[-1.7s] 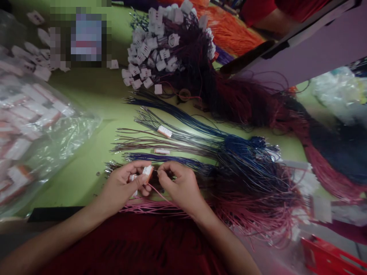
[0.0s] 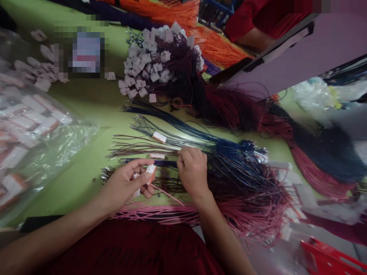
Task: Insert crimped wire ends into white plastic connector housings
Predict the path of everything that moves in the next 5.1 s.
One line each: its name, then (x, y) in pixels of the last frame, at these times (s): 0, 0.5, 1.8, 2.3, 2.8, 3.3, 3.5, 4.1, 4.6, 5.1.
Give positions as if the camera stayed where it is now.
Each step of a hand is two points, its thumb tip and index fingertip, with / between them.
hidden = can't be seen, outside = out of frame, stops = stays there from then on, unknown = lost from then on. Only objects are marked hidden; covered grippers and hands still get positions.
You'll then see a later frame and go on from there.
white and orange connector housing: (151, 172) (146, 167) (146, 169) (146, 169) (144, 164) (144, 165) (145, 164) stops
white and orange connector housing: (136, 186) (133, 183) (132, 181) (132, 182) (132, 179) (132, 179) (133, 178) stops
pink wire: (167, 194) (154, 184) (155, 185) (153, 186) (164, 186) (163, 185) (164, 184) (159, 176) (156, 177) hidden
brown wire: (175, 154) (151, 171) (153, 170) (151, 171) hidden hidden hidden hidden hidden hidden
gray wire: hidden hidden hidden hidden (180, 135) (189, 133) (170, 136) (157, 160) (155, 162) (151, 163)
left hand: (155, 172)/(152, 163) (150, 168)/(150, 158) (149, 169)/(149, 160) (149, 170)/(149, 161) (147, 165)/(146, 157) (147, 164)/(146, 156) (150, 164)/(147, 155) (149, 159)/(148, 149) (147, 159)/(147, 151) (150, 161)/(150, 154)
right hand: (183, 155)/(178, 156) (155, 176)/(150, 182) (159, 171)/(156, 179) (153, 169)/(149, 177) (181, 137)/(177, 138) (190, 134)/(186, 134) (182, 135)/(177, 136) (164, 161)/(161, 163) (161, 162)/(158, 169) (153, 164)/(151, 170)

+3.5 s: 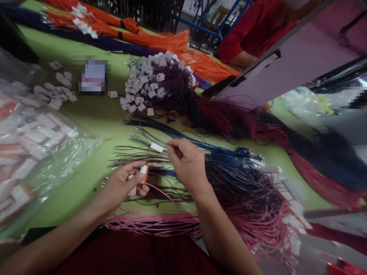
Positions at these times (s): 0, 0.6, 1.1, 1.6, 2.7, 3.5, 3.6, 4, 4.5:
pink wire: (162, 192) (156, 184) (154, 186) hidden (161, 188) (157, 186) (156, 186) (156, 187) (155, 189)
gray wire: (166, 146) (154, 168) (152, 170) (149, 171) hidden hidden hidden hidden hidden
dark blue wire: hidden hidden hidden hidden (177, 133) (154, 174) stops
left hand: (148, 173)/(146, 164) (147, 167)/(147, 159) (146, 167)/(146, 160) (148, 169)/(148, 163) (146, 166)/(144, 159) (148, 169)/(146, 159) stops
right hand: (177, 145)/(173, 146) (161, 170)/(158, 172) (158, 171)/(156, 178) (151, 172)/(149, 179) (181, 135)/(178, 136) (158, 177)/(153, 180) (163, 174)/(158, 176) (163, 176)/(160, 183) (162, 175)/(159, 184)

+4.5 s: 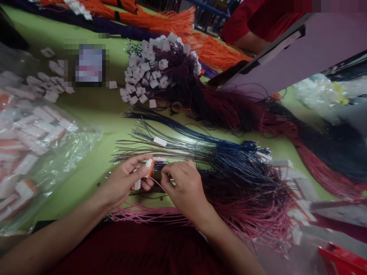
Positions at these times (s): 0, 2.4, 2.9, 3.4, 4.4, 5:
white and orange connector housing: (149, 167) (297, 204) hidden hidden hidden hidden
white and orange connector housing: (137, 183) (135, 188) (133, 184) (138, 179) (124, 189) (141, 193)
pink wire: hidden hidden hidden hidden outside (151, 205)
left hand: (153, 166)/(152, 157) (150, 171)/(150, 164) (145, 171)/(146, 163) (139, 182)/(141, 164) (125, 189)/(118, 187) (141, 194)/(141, 182)
right hand: (166, 171)/(163, 179) (301, 208)/(297, 203) (290, 220)/(287, 207) unknown

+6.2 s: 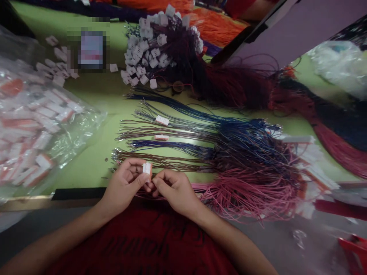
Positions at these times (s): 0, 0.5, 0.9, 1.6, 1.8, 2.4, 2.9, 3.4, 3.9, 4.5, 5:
white and orange connector housing: (147, 171) (146, 174) (150, 181) (151, 184) (151, 187) (151, 177) (146, 159) (149, 159) (152, 163) stops
pink wire: (153, 183) (173, 193) (172, 202) (173, 210) (175, 214) (175, 203) (160, 174) (163, 174) (173, 186) (174, 190) (175, 186)
brown wire: hidden (176, 158) (181, 168) (164, 166) (186, 163) (194, 159) (158, 154) (159, 155) (157, 160) stops
left hand: (149, 172)/(143, 164) (147, 174)/(145, 168) (154, 182)/(153, 177) (155, 181)/(150, 157) (153, 183)/(154, 165) (156, 173)/(151, 157) (151, 159)/(149, 148) (150, 160)/(149, 150) (155, 165)/(154, 156) (152, 168)/(154, 158) (154, 165)/(153, 157)
right hand: (157, 178)/(157, 187) (179, 158)/(176, 160) (186, 167)/(184, 171) (172, 170)/(165, 170) (191, 163)/(187, 166) (198, 164)/(197, 169) (162, 158)/(160, 162) (165, 156)/(161, 160) (160, 158)/(161, 164) stops

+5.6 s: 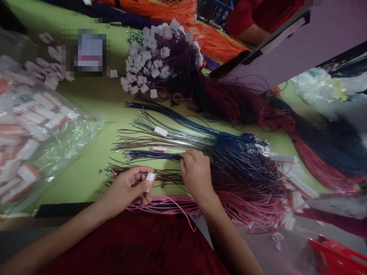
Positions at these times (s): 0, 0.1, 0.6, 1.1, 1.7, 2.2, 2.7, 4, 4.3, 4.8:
white and orange connector housing: (150, 180) (150, 181) (152, 178) (145, 169) (147, 169) (147, 170) (148, 173) (148, 167) (148, 163) (146, 161)
pink wire: (177, 204) (177, 205) (168, 193) (159, 183) (170, 192) (171, 194) (172, 199) (175, 189) (169, 182) (158, 172)
dark purple wire: (178, 157) (178, 158) (146, 202) (155, 167) (155, 167) (154, 167) (154, 170) hidden hidden hidden
brown wire: hidden hidden hidden hidden hidden hidden hidden (174, 144) (134, 185) (156, 161)
left hand: (156, 180)/(153, 172) (155, 180)/(152, 168) (156, 179)/(152, 163) (148, 168)/(148, 160) (148, 170)/(149, 161) (148, 171)/(149, 162) (150, 172)/(151, 164) (150, 163)/(143, 148) (150, 161)/(142, 145) (146, 161)/(147, 153)
right hand: (184, 159)/(180, 160) (185, 159)/(180, 161) (160, 189)/(156, 191) (162, 167)/(158, 169) (160, 168)/(159, 175) (158, 168)/(158, 176) (157, 168)/(156, 176) (181, 145)/(178, 148) (151, 172)/(146, 180) (163, 161)/(159, 165)

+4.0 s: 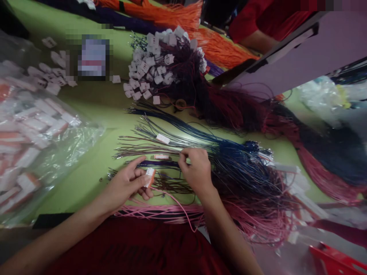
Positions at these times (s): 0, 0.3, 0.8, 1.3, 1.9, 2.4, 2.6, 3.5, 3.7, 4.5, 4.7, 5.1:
white and orange connector housing: (150, 176) (149, 173) (147, 171) (148, 172) (148, 172) (153, 173) (156, 168) (151, 165) stops
pink wire: (177, 201) (170, 194) (159, 183) (169, 195) (162, 187) (166, 189) (168, 184) (179, 189) (178, 188) (164, 178) (163, 179) (161, 175)
brown wire: (177, 153) (135, 200) (157, 171) (156, 173) (156, 172) (160, 173) (162, 168) hidden hidden hidden hidden hidden
gray wire: hidden hidden hidden hidden hidden hidden hidden (179, 141) (191, 142) (162, 161) (159, 163) (158, 163)
left hand: (152, 174)/(145, 155) (151, 172)/(144, 153) (147, 172)/(149, 162) (150, 173)/(150, 163) (150, 173)/(150, 163) (157, 174)/(157, 163) (159, 169)/(159, 159) (153, 162)/(150, 156) (155, 162)/(152, 155) stops
right hand: (184, 154)/(180, 157) (153, 186)/(148, 195) (165, 172)/(161, 176) (162, 174)/(157, 180) (161, 173)/(158, 179) (164, 172)/(161, 179) (165, 167)/(163, 174) (184, 144)/(180, 144) (193, 145)/(187, 144) (167, 164)/(162, 168) (165, 165)/(161, 171) (164, 165)/(162, 173)

